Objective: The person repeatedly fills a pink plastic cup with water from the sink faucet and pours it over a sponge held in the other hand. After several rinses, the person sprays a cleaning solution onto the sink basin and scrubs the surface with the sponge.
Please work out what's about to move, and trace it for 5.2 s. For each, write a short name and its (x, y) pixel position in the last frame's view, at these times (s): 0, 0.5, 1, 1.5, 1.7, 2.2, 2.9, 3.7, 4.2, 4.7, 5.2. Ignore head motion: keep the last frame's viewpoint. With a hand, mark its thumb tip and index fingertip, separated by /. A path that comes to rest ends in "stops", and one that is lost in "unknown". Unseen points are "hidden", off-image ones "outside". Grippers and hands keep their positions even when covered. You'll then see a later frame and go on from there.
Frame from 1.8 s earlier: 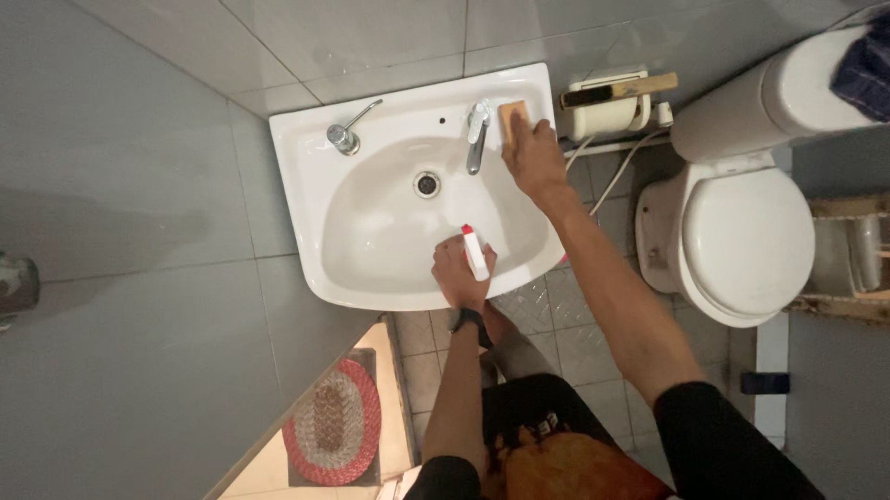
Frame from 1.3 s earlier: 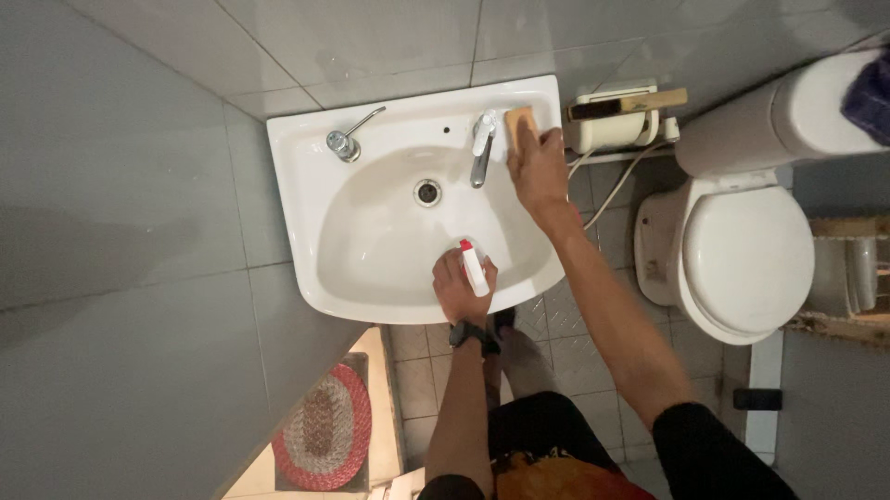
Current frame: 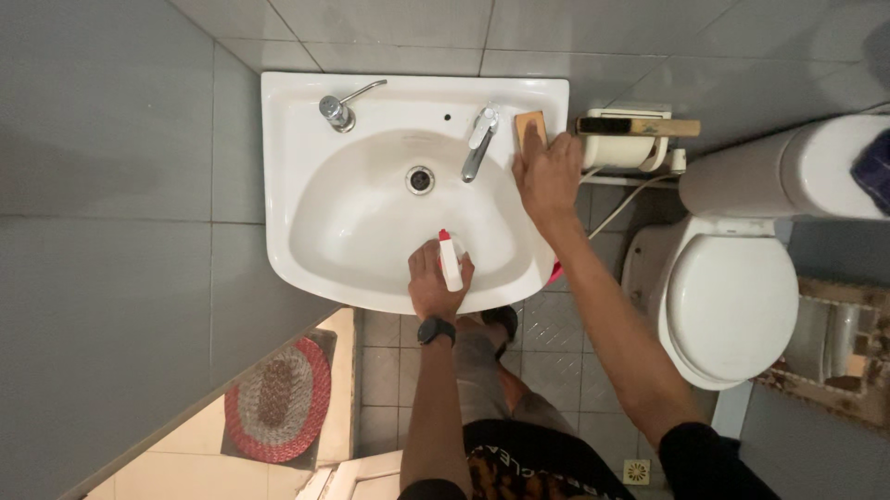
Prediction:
tan rectangular scrub brush: (530, 132) (525, 126) (528, 121) (523, 126) (519, 152) (512, 156) (532, 139) (517, 158) (515, 158) (514, 158) (514, 150)
right hand: (518, 159)/(533, 123) (511, 157)/(527, 123) (514, 155)/(528, 117) (508, 157)/(523, 118) (518, 182)/(525, 143) (514, 190)/(519, 149) (519, 172)/(532, 133) (513, 191)/(520, 152) (516, 194)/(520, 155) (515, 194)/(519, 156) (506, 185)/(515, 146)

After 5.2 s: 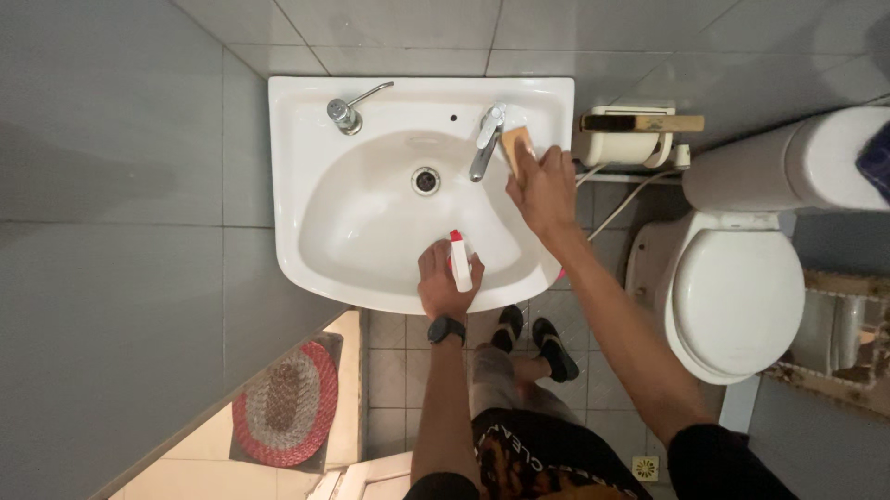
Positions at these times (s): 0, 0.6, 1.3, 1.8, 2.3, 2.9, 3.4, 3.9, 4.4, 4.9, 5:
tan rectangular scrub brush: (519, 149) (519, 164) (535, 146) (535, 144) (537, 142) (521, 135) (528, 133) (530, 129) (536, 137) (540, 138) (528, 129)
right hand: (512, 184)/(520, 144) (520, 198)/(525, 161) (523, 176)/(537, 136) (521, 173)/(538, 135) (523, 172)/(538, 135) (511, 168)/(527, 127) (516, 165)/(530, 127) (519, 160)/(533, 122) (524, 169)/(537, 129) (528, 165)/(542, 127) (518, 159)/(532, 120)

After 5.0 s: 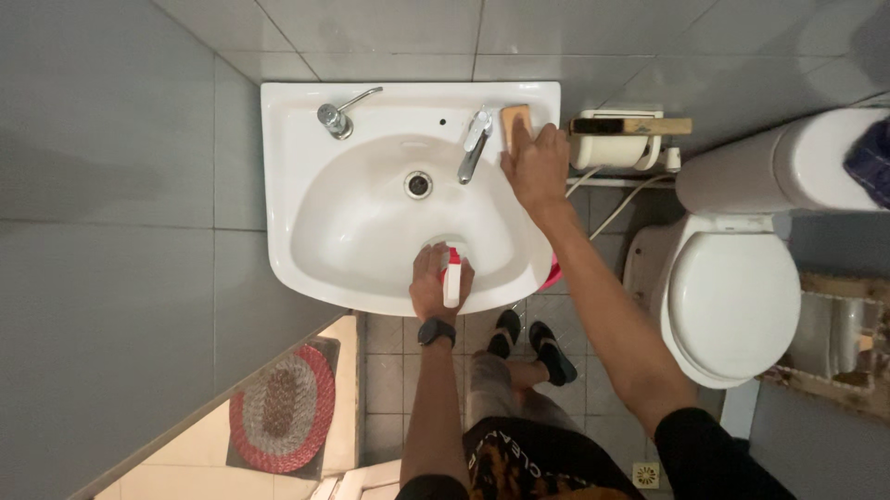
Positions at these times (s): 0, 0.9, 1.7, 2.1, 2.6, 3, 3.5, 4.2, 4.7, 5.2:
tan rectangular scrub brush: (516, 125) (531, 146) (510, 131) (514, 117) (515, 140) (519, 143) (512, 152) (527, 170) (513, 149) (530, 191)
right hand: (506, 155)/(520, 116) (524, 175)/(528, 137) (498, 160)/(511, 118) (509, 154)/(514, 109) (503, 175)/(513, 135) (509, 178)/(518, 138) (507, 187)/(517, 146) (512, 198)/(526, 160) (506, 181)/(516, 142) (519, 219)/(527, 180)

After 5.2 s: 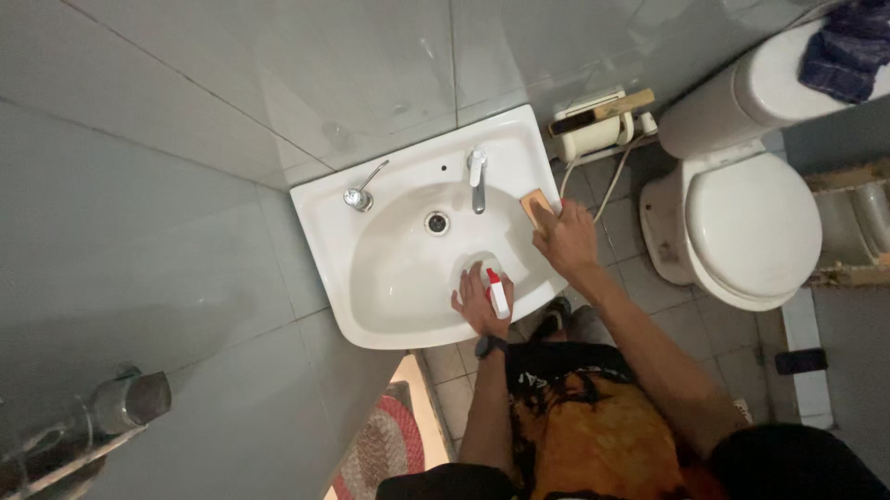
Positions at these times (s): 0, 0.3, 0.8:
spray bottle with white and red nozzle: (494, 289) (500, 278) (505, 242)
left hand: (503, 278)/(477, 262) (509, 281)/(494, 247) (520, 245)/(508, 230)
right hand: (536, 236)/(533, 202) (531, 227)/(532, 194) (540, 254)/(539, 219)

